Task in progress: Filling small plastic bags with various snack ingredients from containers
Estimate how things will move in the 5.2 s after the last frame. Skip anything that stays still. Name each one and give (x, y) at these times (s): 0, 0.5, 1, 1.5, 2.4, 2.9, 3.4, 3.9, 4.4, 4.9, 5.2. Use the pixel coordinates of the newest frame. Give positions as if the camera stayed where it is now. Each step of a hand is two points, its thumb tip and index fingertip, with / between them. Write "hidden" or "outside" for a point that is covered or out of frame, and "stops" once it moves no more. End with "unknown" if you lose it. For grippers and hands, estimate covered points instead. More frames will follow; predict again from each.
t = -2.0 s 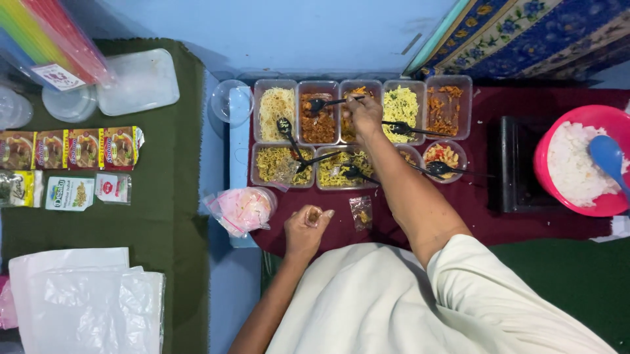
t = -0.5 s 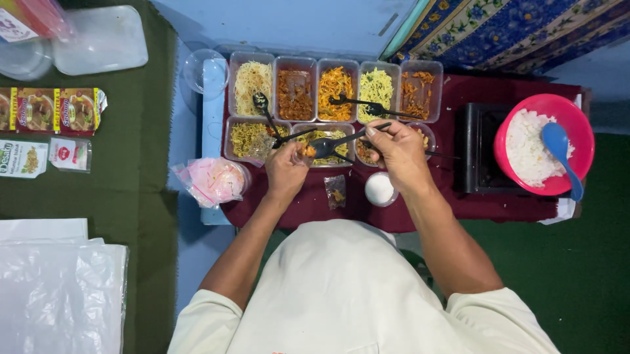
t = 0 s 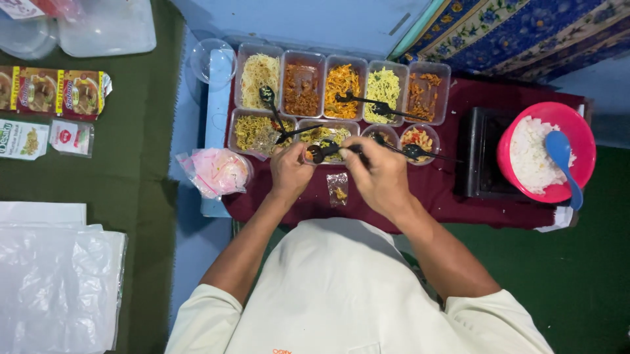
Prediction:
black plastic spork: (340, 148) (329, 165) (349, 133) (339, 138) (339, 149) (314, 170) (307, 190) (346, 143) (337, 79) (325, 69) (325, 70)
small clear zip bag with orange snack: (307, 155) (308, 156) (306, 153) (299, 152) (304, 160) (305, 165) (301, 167) (298, 169) (294, 179) (295, 190) (297, 181)
left hand: (312, 155)/(306, 159) (317, 157)/(311, 155) (313, 157)/(304, 160) (312, 157)/(305, 153) (310, 164)/(309, 158) (309, 166)/(309, 162) (310, 166)/(303, 169) (315, 169)/(308, 169) (310, 179)/(303, 180) (312, 187)/(305, 187) (314, 179)/(307, 179)
right hand: (345, 152)/(344, 145) (331, 173)/(327, 166) (368, 138)/(365, 131) (361, 136)/(361, 130) (358, 146)/(353, 142) (324, 179)/(319, 174) (317, 204)/(311, 207) (365, 147)/(361, 141) (349, 78)/(346, 73) (331, 69)/(330, 64) (335, 68)/(333, 65)

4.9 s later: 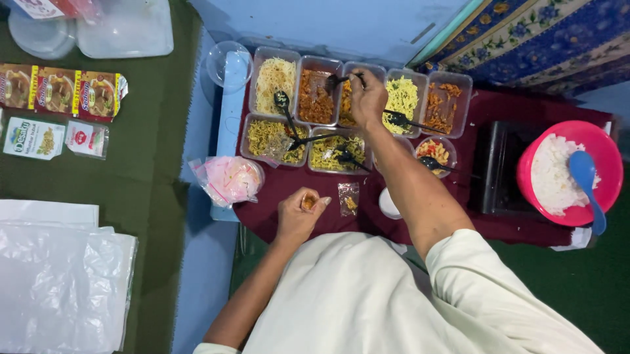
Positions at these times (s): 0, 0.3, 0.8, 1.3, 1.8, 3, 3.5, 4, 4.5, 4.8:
black plastic spork: (345, 79) (344, 78) (339, 78) (339, 80) (333, 86) (353, 90) (413, 141) (419, 170) (411, 189) (412, 197)
small clear zip bag with orange snack: (309, 203) (311, 194) (313, 193) (318, 196) (320, 202) (310, 194) (337, 165) (358, 167) (357, 175) (356, 176)
left hand: (326, 200)/(319, 200) (328, 191)/(321, 192) (331, 193)/(324, 193) (333, 195)/(327, 194) (336, 202)/(330, 201) (327, 191)/(320, 191) (357, 166)/(347, 164) (362, 173)/(365, 168) (356, 179)/(362, 172) (357, 180)/(364, 174)
right hand: (351, 79)/(350, 74) (354, 77)/(353, 74) (350, 77)/(349, 74) (346, 79)/(344, 75) (342, 84)/(339, 81) (374, 89)/(373, 89) (441, 136)/(439, 132) (443, 168)/(440, 163) (414, 192)/(413, 186) (415, 205)/(414, 196)

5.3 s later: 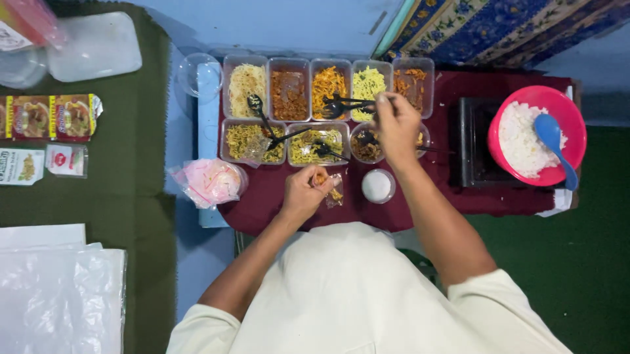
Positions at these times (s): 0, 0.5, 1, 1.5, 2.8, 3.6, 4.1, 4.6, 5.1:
black plastic spork: (354, 105) (307, 88) stops
small clear zip bag with orange snack: (320, 179) (304, 194) (319, 186) (346, 189) (391, 199) (391, 197) (386, 202) (389, 196) (381, 194)
left hand: (333, 181)/(327, 176) (322, 192)/(313, 190) (336, 186)/(327, 183) (364, 192)/(353, 187) (394, 190)/(391, 194) (407, 200)/(384, 176) (382, 206)/(380, 185) (376, 184)/(377, 178) (368, 181)/(370, 181)
right hand: (380, 99)/(374, 97) (319, 88)/(322, 84) (340, 121)/(339, 123) outside (406, 213)/(409, 209) (416, 204)/(411, 203) (409, 202)/(402, 202) (409, 188)/(405, 188) (398, 188)/(396, 182)

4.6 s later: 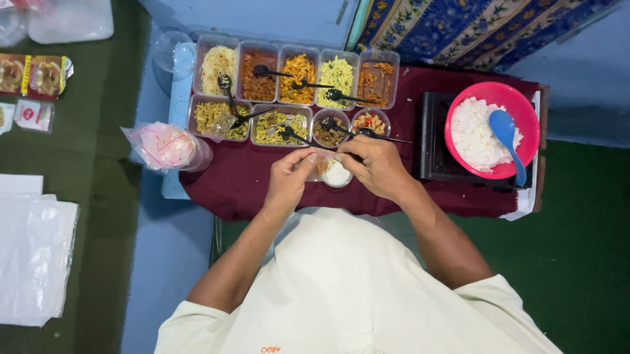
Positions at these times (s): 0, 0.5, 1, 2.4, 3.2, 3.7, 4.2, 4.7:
small clear zip bag with orange snack: (324, 165) (320, 166) (312, 170) (298, 174) (292, 177) (288, 179) stops
left hand: (315, 155)/(319, 151) (312, 154)/(314, 154) (306, 159)/(307, 156) (291, 165)/(293, 162) (284, 167)/(285, 165) (279, 172)/(277, 168) (276, 172)/(278, 170) (277, 181)/(279, 178)
right hand: (338, 156)/(335, 156) (331, 158)/(332, 152) (322, 159)/(318, 158) (312, 168)/(306, 167) (332, 174)/(327, 173) (351, 166)/(347, 172) (340, 183)/(337, 179) (299, 177)/(301, 171)

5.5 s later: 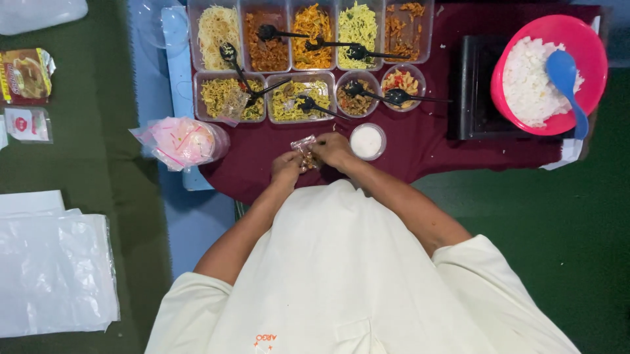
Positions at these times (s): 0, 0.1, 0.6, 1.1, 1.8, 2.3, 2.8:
small clear zip bag with orange snack: (306, 158) (307, 157) (312, 151) (310, 153) (309, 167) (324, 195) (326, 195)
small clear zip bag with yellow-brown snack: (304, 148) (304, 147) (312, 144) (313, 145) (312, 159) (322, 193) (323, 199)
left hand: (303, 157)/(304, 152) (303, 156)/(304, 151) (310, 148)/(309, 140) (310, 149)/(308, 146) (309, 162)/(306, 162) (320, 192)/(319, 190) (324, 195)/(321, 189)
right hand: (310, 147)/(312, 144) (311, 145)/(310, 143) (320, 144)/(317, 146) (332, 146)/(331, 142) (382, 135)/(381, 129) (383, 133)/(377, 130) (388, 139)/(389, 142)

